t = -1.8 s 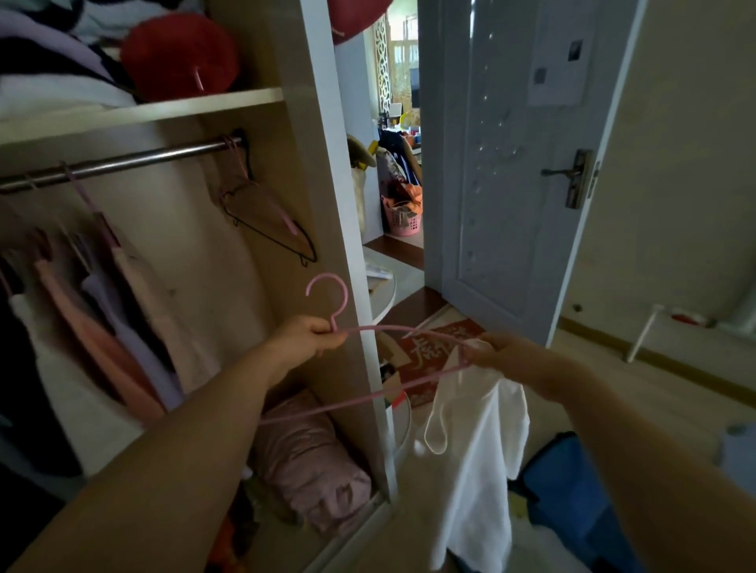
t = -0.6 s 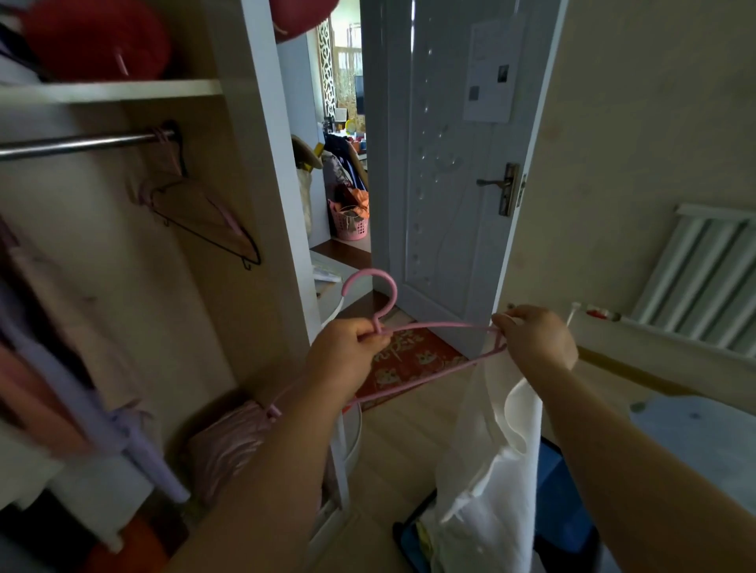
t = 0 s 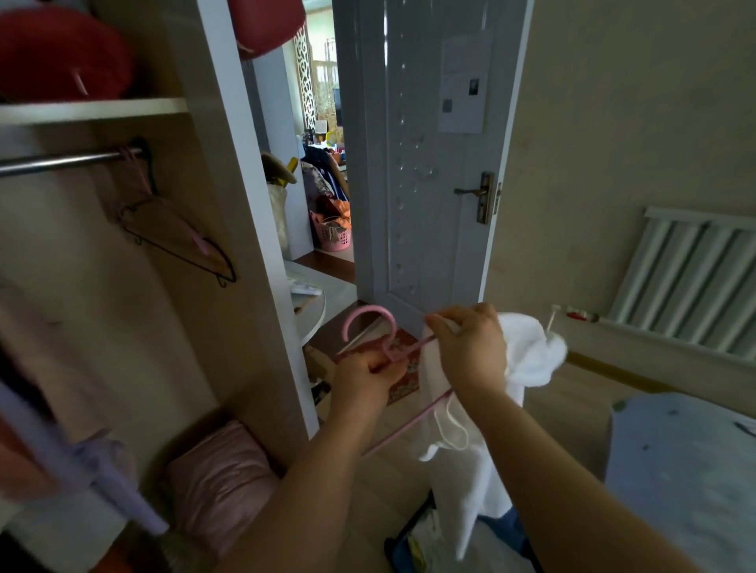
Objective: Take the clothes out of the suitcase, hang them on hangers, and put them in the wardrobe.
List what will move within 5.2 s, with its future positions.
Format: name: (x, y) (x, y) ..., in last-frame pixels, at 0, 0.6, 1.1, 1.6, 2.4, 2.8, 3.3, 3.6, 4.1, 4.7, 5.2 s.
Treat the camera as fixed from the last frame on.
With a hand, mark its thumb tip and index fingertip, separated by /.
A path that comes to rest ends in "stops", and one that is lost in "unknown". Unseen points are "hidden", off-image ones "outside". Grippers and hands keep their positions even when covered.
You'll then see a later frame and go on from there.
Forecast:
white T-shirt: (470, 455) (465, 439) (430, 463) (446, 420) (454, 430) (434, 421) (455, 433) (473, 446) (436, 435) (415, 441) (438, 468)
pink plastic hanger: (408, 372) (394, 348) (401, 310) (394, 290) (458, 315) (455, 325) (468, 310) (437, 328) (454, 317) (453, 331) (431, 348)
left hand: (406, 356)/(412, 354) (393, 337)/(397, 332) (385, 397)/(375, 402) (379, 368)/(373, 372) (347, 379)/(351, 376) (322, 369)/(327, 362) (370, 388)/(370, 384) (386, 349)/(393, 350) (347, 331)/(352, 333) (305, 360)/(313, 359) (353, 357)/(356, 352)
right hand: (433, 311)/(434, 312) (413, 326)/(425, 333) (439, 291)/(443, 300) (435, 267)/(441, 277) (492, 299)/(488, 305) (490, 323)/(485, 328) (503, 307)/(500, 317) (466, 326)/(467, 330) (468, 314)/(459, 318) (471, 331)/(463, 331) (444, 345)/(441, 341)

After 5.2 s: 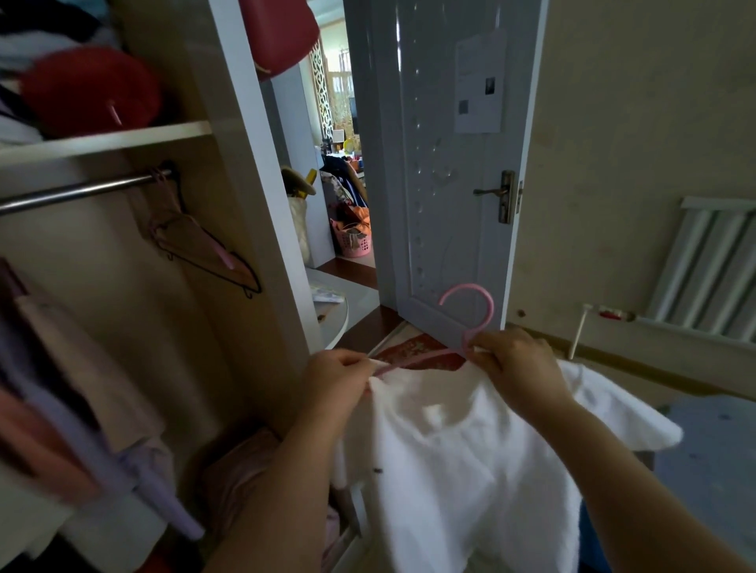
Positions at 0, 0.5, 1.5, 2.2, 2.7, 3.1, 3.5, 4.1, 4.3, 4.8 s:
white T-shirt: (467, 479) (438, 451) (324, 441) (77, 362) (66, 341) (102, 341) stops
pink plastic hanger: (455, 354) (436, 341) (261, 330) (78, 256) (57, 256) (55, 256) (55, 256) hidden hidden hidden
left hand: (376, 365)/(379, 361) (384, 343)/(384, 341) (213, 344)/(220, 337) (19, 271)/(28, 264) outside/(3, 250) (93, 269)/(102, 265) (242, 339)/(245, 337) (416, 415)/(415, 416) (435, 444)/(435, 448) (448, 483)/(451, 490)
right hand: (468, 352)/(465, 347) (458, 336)/(455, 334) (300, 336)/(297, 352) (79, 270)/(73, 270) (46, 279)/(50, 273) (130, 296)/(124, 290) (263, 357)/(252, 355) (475, 424)/(465, 423) (512, 455)/(502, 451) (525, 501)/(515, 497)

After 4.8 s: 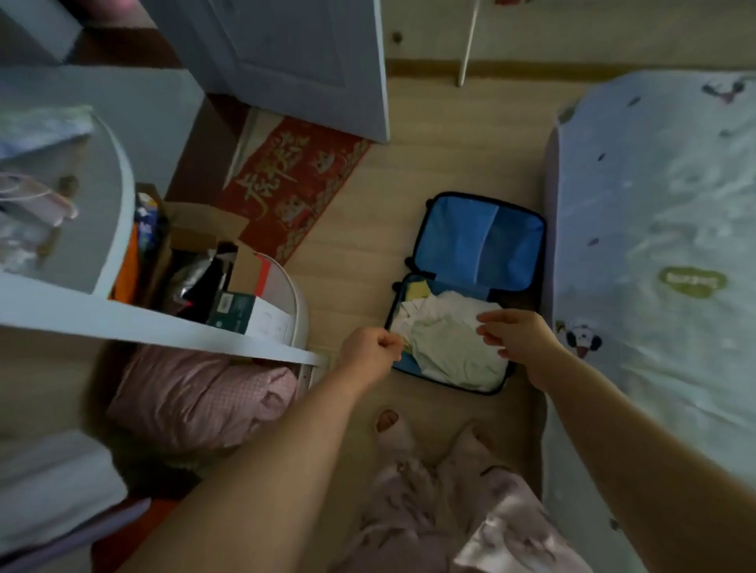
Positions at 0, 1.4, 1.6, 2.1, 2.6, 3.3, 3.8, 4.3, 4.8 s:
pale green T-shirt: (449, 352) (451, 348) (449, 347) (454, 330) (420, 297) (347, 145) (229, 160) (305, 135) (282, 219)
left hand: (398, 345)/(404, 353) (433, 364)/(437, 367) (432, 357)/(437, 360) (420, 337)/(424, 341) (380, 316)/(381, 317) (264, 75)/(265, 60) outside unknown
right hand: (490, 323)/(477, 321) (490, 379)/(486, 378) (483, 368)/(485, 372) (475, 337)/(471, 339) (451, 277)/(438, 280) outside (220, 2)/outside outside unknown

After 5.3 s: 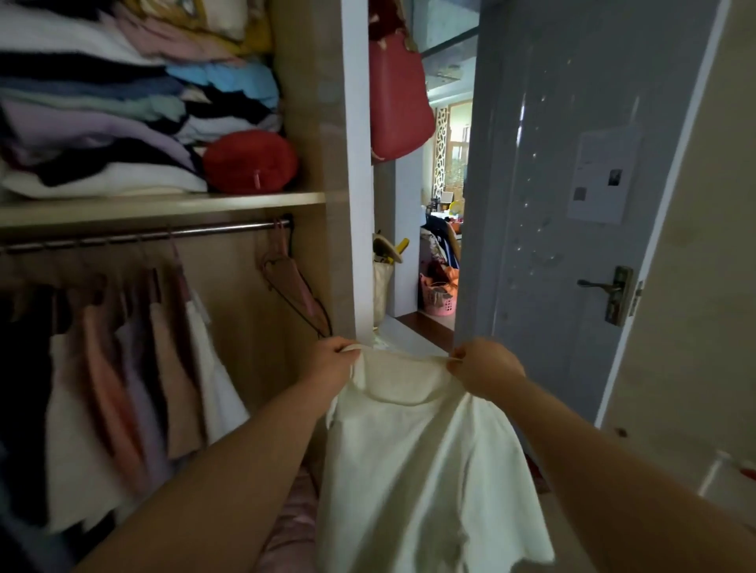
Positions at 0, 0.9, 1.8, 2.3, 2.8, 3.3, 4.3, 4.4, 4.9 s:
pale green T-shirt: (419, 467) (337, 404) (335, 437) outside outside outside outside outside outside
pink plastic hanger: (289, 278) (278, 272) (283, 286) (336, 385) (423, 476) (464, 509) (459, 505) (474, 509) (512, 474)
left hand: (354, 351)/(359, 347) (301, 282)/(299, 284) (322, 319)/(323, 316) (409, 411)/(397, 407) (387, 431)/(371, 414) (458, 478)/(461, 483) (480, 481)/(476, 477) (486, 489)/(481, 483) (414, 448)/(412, 459)
right hand: (453, 358)/(445, 364) (336, 306)/(345, 325) (360, 329)/(362, 336) (396, 438)/(409, 457) (559, 548)/(553, 558) (659, 569)/outside (512, 519)/(530, 463) (519, 515)/(535, 478) (575, 483)/(577, 484)

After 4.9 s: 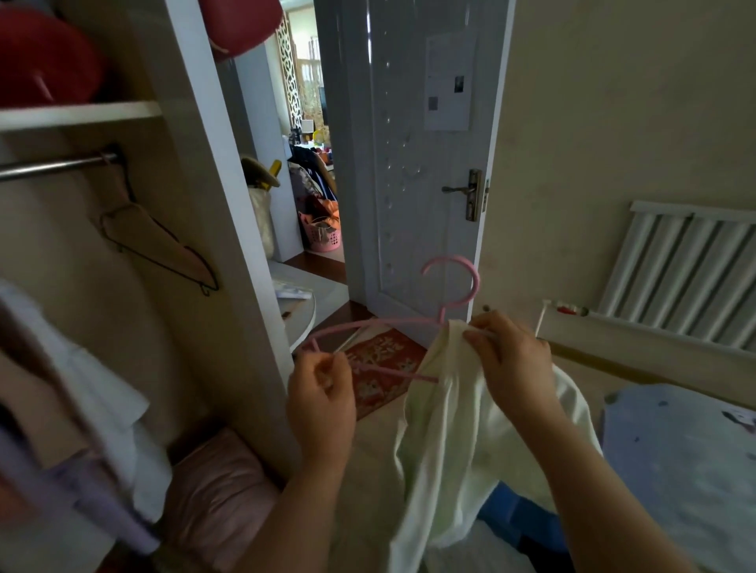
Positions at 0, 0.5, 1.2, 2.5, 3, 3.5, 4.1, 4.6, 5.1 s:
pale green T-shirt: (467, 431) (452, 435) (454, 438) (437, 454) (419, 443) (427, 445) (432, 442) (327, 442) (225, 407)
pink plastic hanger: (425, 337) (433, 330) (491, 331) (449, 345) (436, 343) (438, 345) (412, 333) (281, 341) (159, 313)
left hand: (338, 351)/(339, 361) (371, 389)/(376, 390) (338, 374)/(342, 366) (337, 367)/(339, 355) (343, 348)/(341, 330) (378, 335)/(388, 328) (342, 326)/(364, 318) (204, 353)/(217, 349) (123, 337)/(137, 335)
right hand: (470, 331)/(471, 331) (476, 315)/(473, 313) (533, 330)/(532, 328) (486, 360)/(490, 360) (470, 350)/(468, 356) (481, 347)/(472, 346) (463, 322)/(462, 321) (325, 345)/(322, 357) (209, 329)/(192, 329)

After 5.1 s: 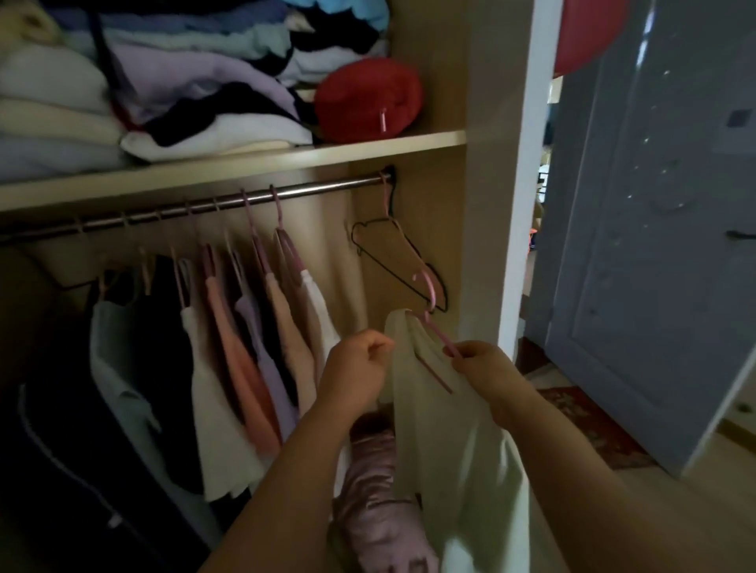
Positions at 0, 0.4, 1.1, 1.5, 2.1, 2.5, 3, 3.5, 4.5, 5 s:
pale green T-shirt: (461, 449) (396, 382) (357, 322) (354, 335) (346, 325) (346, 325) (346, 325) (346, 325) hidden hidden
pink plastic hanger: (431, 337) (360, 273) (309, 216) (303, 226) (302, 236) hidden hidden hidden hidden hidden
left hand: (387, 346)/(396, 347) (336, 270)/(346, 273) (287, 226)/(297, 230) (304, 235)/(313, 238) (429, 349)/(433, 352) (514, 450)/(516, 459) outside outside outside outside
right hand: (458, 360)/(440, 354) (388, 298)/(377, 289) (323, 231)/(317, 230) (312, 238)/(318, 240) (425, 370)/(418, 369) (579, 498)/(567, 491) outside outside outside outside

